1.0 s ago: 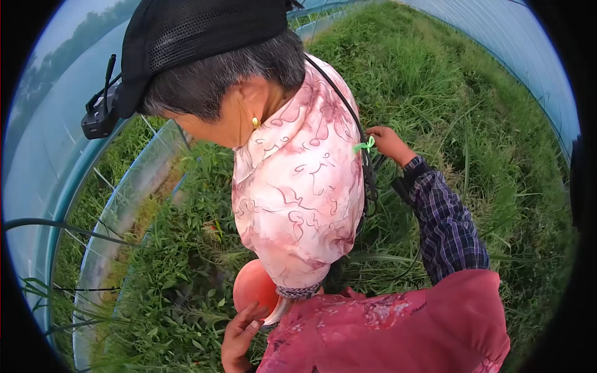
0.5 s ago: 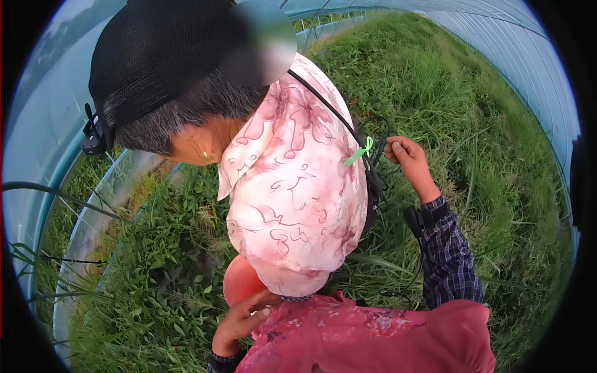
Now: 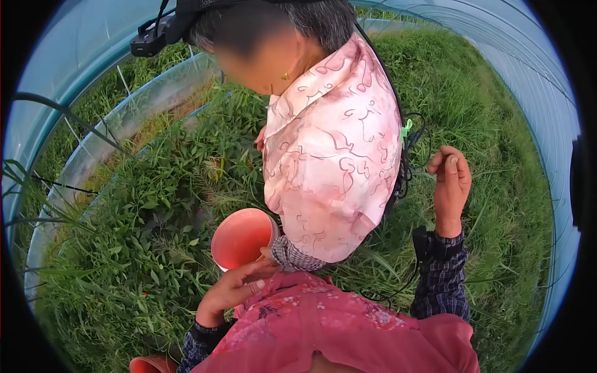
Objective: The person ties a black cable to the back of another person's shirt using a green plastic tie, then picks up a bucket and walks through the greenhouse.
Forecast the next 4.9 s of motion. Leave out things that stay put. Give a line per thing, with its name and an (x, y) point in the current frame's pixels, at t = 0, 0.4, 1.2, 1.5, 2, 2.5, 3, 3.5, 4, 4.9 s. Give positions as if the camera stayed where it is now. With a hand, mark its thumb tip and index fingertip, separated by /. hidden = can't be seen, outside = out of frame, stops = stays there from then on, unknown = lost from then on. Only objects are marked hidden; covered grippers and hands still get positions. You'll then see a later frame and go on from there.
left hand: (265, 286)/(272, 261) (267, 288)/(270, 264) (253, 286)/(255, 267) (224, 310)/(232, 301) (243, 352)/(242, 349) outside/(293, 372) (254, 360)/(255, 359) outside/(284, 371) (276, 358)/(275, 358) (327, 361)/(326, 361)
right hand: (452, 158)/(441, 147) (456, 161)/(447, 149) (439, 200)/(424, 193) (361, 302)/(341, 289) (179, 298)/(185, 305) (322, 327)/(283, 326) (278, 330)/(263, 313) (264, 323)/(253, 314) (266, 315)/(256, 308) (250, 351)/(236, 348)

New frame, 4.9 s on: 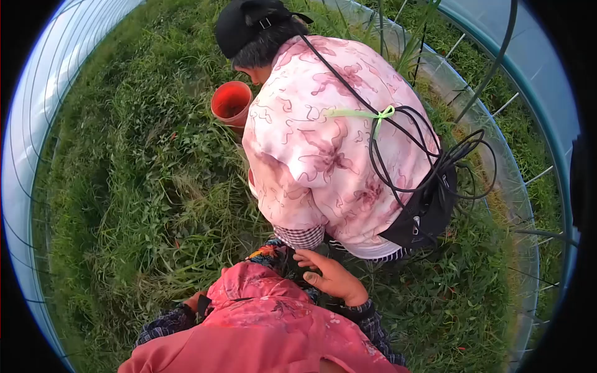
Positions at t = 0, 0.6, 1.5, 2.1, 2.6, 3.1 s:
left hand: (217, 297)/(217, 295) (216, 288)/(216, 283) (201, 308)/(200, 310) (202, 238)/(205, 238) (195, 273)/(199, 274) (203, 268)/(207, 271)
right hand: (303, 276)/(300, 250) (300, 289)/(304, 270) (259, 266)/(257, 250) (219, 228)/(228, 216) (210, 183)/(231, 170) (203, 191)/(212, 182)

